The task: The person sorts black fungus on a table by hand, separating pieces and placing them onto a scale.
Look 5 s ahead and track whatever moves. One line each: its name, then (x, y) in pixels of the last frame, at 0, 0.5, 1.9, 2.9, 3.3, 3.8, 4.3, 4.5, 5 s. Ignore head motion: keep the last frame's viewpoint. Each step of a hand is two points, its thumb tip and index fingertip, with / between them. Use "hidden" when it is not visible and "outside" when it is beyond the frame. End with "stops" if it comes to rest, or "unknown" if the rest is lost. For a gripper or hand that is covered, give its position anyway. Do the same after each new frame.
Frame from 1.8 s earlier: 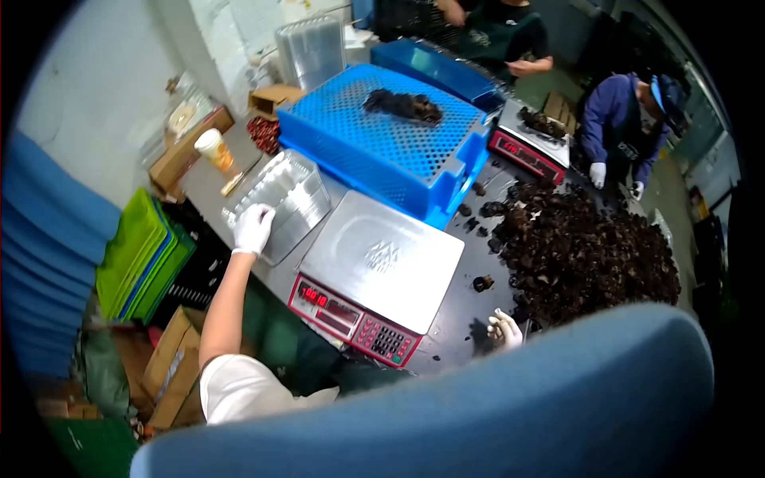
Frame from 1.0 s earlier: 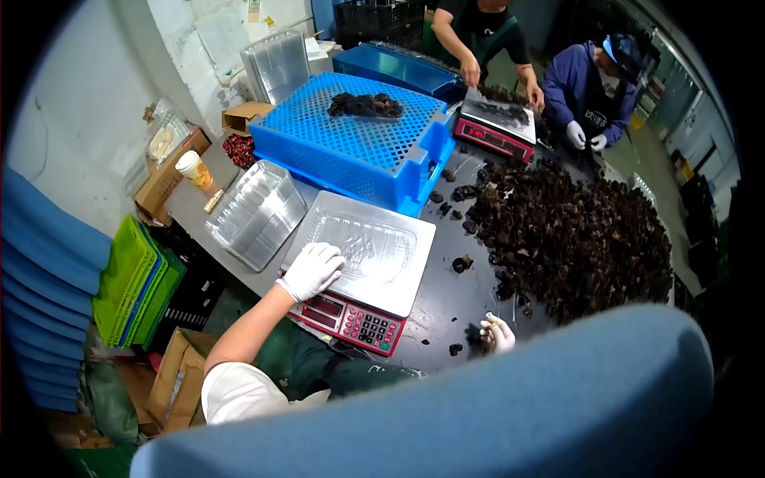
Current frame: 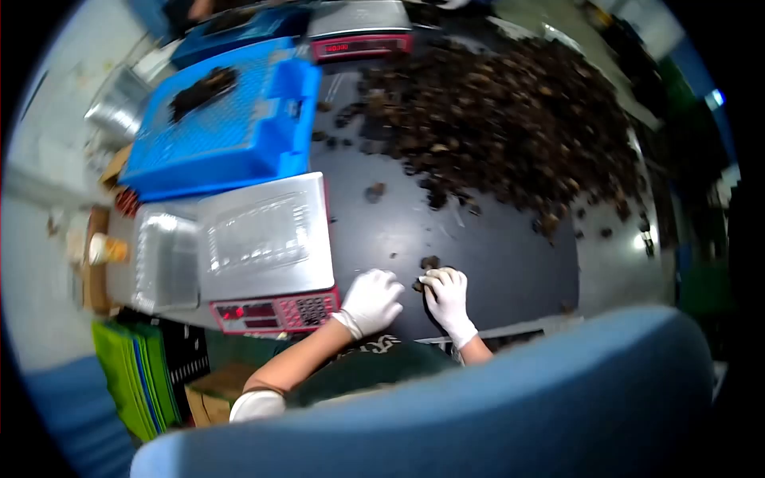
left hand: (397, 307)/(399, 290) (384, 210)/(386, 191) (384, 337)/(409, 302) (387, 313)/(400, 308) (396, 317)/(399, 322) (400, 323)/(400, 336) (411, 336)/(415, 324) (407, 327)/(409, 321) (413, 265)/(415, 252)
right hand: (428, 286)/(425, 278) (427, 277)/(436, 253) (395, 248)/(409, 220) (472, 270)/(493, 250) (535, 302)/(548, 292) (478, 286)/(494, 264) (445, 286)/(458, 267) (447, 290)/(456, 263) (560, 281)/(567, 276)

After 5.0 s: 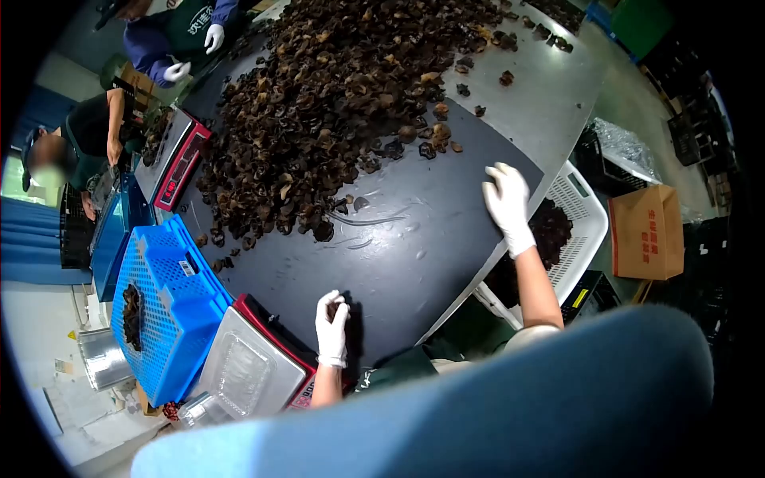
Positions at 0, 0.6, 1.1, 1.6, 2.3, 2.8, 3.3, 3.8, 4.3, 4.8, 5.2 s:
handful of black fungus: hidden (312, 231) (339, 243) (349, 272) (349, 278) (347, 309) (344, 306) (351, 303) (353, 306) (358, 317) (346, 329)
left hand: (344, 304)/(338, 292) (311, 258)/(283, 247) (349, 291)/(333, 271) (342, 336)/(319, 320) (345, 309)/(333, 292) (337, 346)/(308, 328) (347, 343)/(319, 323) (363, 347)/(345, 326) (338, 301)/(330, 286) (368, 370)/(328, 331) (349, 334)/(307, 305)
right hand: (490, 182)/(492, 171) (324, 261)/(315, 241) (354, 284)/(338, 267) (432, 343)/(409, 346) (377, 343)/(355, 326) (335, 279)/(323, 255) (376, 303)/(369, 295) (446, 267)/(428, 275) (353, 304)/(341, 276) (401, 324)/(370, 278) (361, 351)/(325, 320)

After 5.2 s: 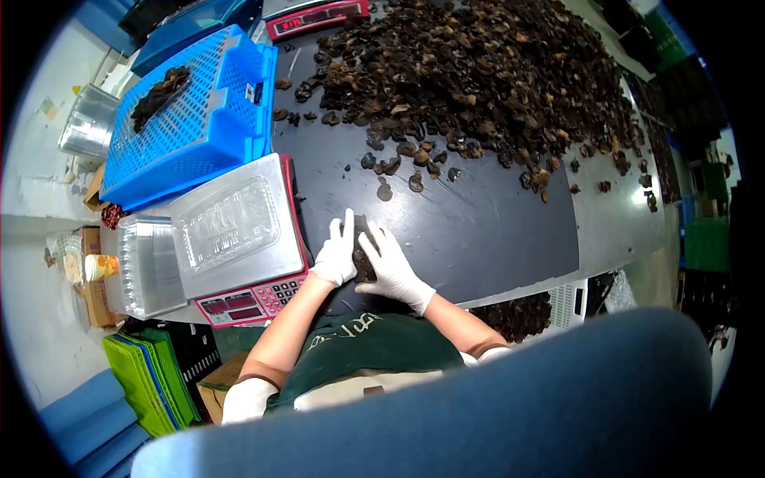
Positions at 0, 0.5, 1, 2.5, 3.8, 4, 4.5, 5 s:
clear plastic tray: (229, 223) (229, 223) (229, 223) (229, 223) (229, 223) (220, 225) (211, 235) (205, 236)
handful of black fungus: (362, 257) (308, 244) (206, 232) (221, 223) (204, 234) (195, 237) (193, 245) (193, 244)
left hand: (360, 264)/(347, 210) (295, 263)/(298, 222) (204, 259)/(189, 216) (403, 171)/(409, 148) (198, 243)/(194, 217) (163, 261)/(152, 239) (154, 272)/(145, 260) (165, 281)/(153, 268)
right hand: (362, 286)/(361, 236) (306, 247)/(287, 222) (223, 244)/(194, 211) (374, 242)/(369, 232) (241, 226)/(221, 226) (263, 197)/(250, 195) (217, 222)/(211, 218) (184, 201)/(182, 195)

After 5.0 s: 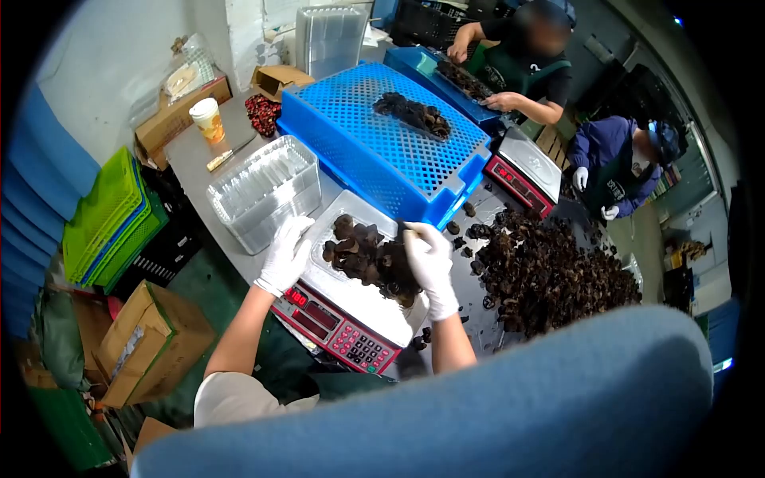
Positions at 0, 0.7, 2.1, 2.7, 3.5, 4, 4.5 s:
clear plastic tray: (371, 257) (376, 260) (404, 149) (421, 128) stops
clear plastic tray: hidden hidden hidden hidden (268, 192) (338, 222) (391, 279)
handful of black fungus: (371, 257) (376, 260) (405, 147) (419, 126) stops
left hand: (306, 242)/(310, 221) (311, 243)/(305, 223) (352, 148)/(353, 138) (340, 158)/(339, 143) (261, 175)/(260, 177) (323, 207)/(323, 202) (382, 318)/(391, 317)
right hand: (409, 232)/(410, 225) (425, 303)/(431, 289) (454, 230)/(452, 218) (478, 330)/(475, 323) (415, 352)/(422, 342) (512, 349)/(518, 345) (408, 312)/(415, 296)

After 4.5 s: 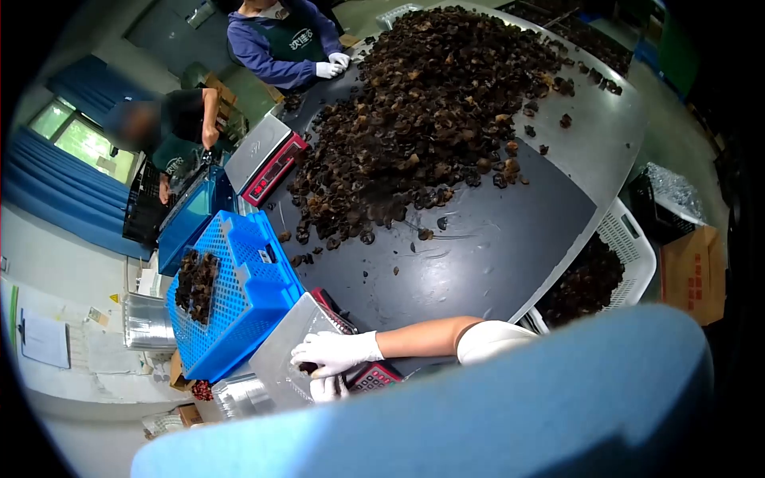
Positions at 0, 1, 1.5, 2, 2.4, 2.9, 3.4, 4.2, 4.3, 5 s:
clear plastic tray: (296, 368) (299, 338) stops
white plastic basket with fungus: (592, 275) (592, 275) (592, 275) (607, 283) (626, 291) (618, 286) (610, 279) (646, 174) (646, 174) hidden
left hand: (336, 375)/(333, 370) (386, 352)/(381, 342) (429, 337)/(417, 317) (494, 259)/(477, 232) (565, 241)/(555, 218) (559, 231)/(553, 203) (564, 233)/(556, 204) (549, 190)/(534, 164) (541, 167)/(522, 143) (536, 151)/(519, 135)
right hand: (313, 373)/(301, 363) (365, 276)/(370, 270) (586, 243)/(589, 245) (576, 340)/(574, 340) (549, 399)/(545, 399) (567, 345)/(578, 371) (571, 351)/(582, 368) (619, 157)/(621, 149) (586, 121)/(590, 113) (444, 86)/(438, 85)

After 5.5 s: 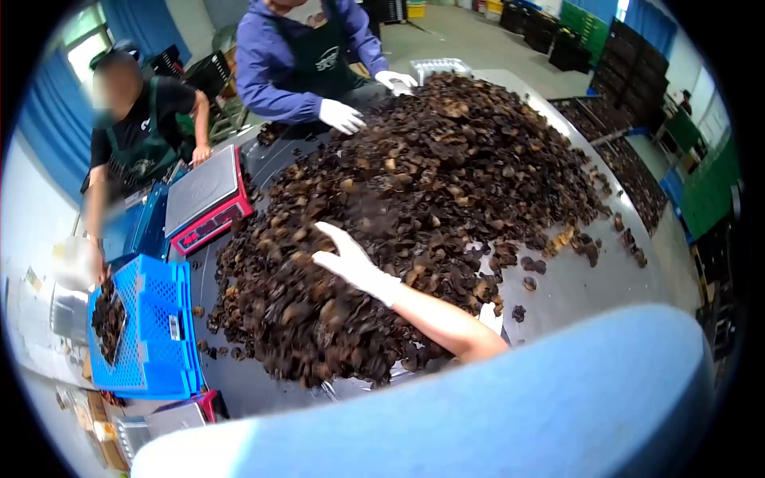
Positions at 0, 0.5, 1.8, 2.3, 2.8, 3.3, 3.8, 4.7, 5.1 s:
large pile of black fungus: (400, 221) (495, 217) (487, 207) (454, 188) (421, 203) (493, 185) (428, 205) (388, 254) (373, 279)
left hand: (498, 356)/(495, 326) (502, 357)/(497, 324) (504, 359)/(497, 321) (514, 353)/(505, 312) (505, 342)/(509, 305) (505, 355)/(500, 317) (507, 352)/(498, 314) (473, 340)/(471, 314) (301, 339)/(285, 328)
right hand: (315, 257)/(318, 223) (442, 254)/(427, 247) (367, 361)/(332, 339) (593, 217)/(598, 214) (471, 184)/(468, 179) (381, 304)/(354, 276) (545, 204)/(546, 194) (340, 382)/(308, 353) (483, 348)/(473, 339)

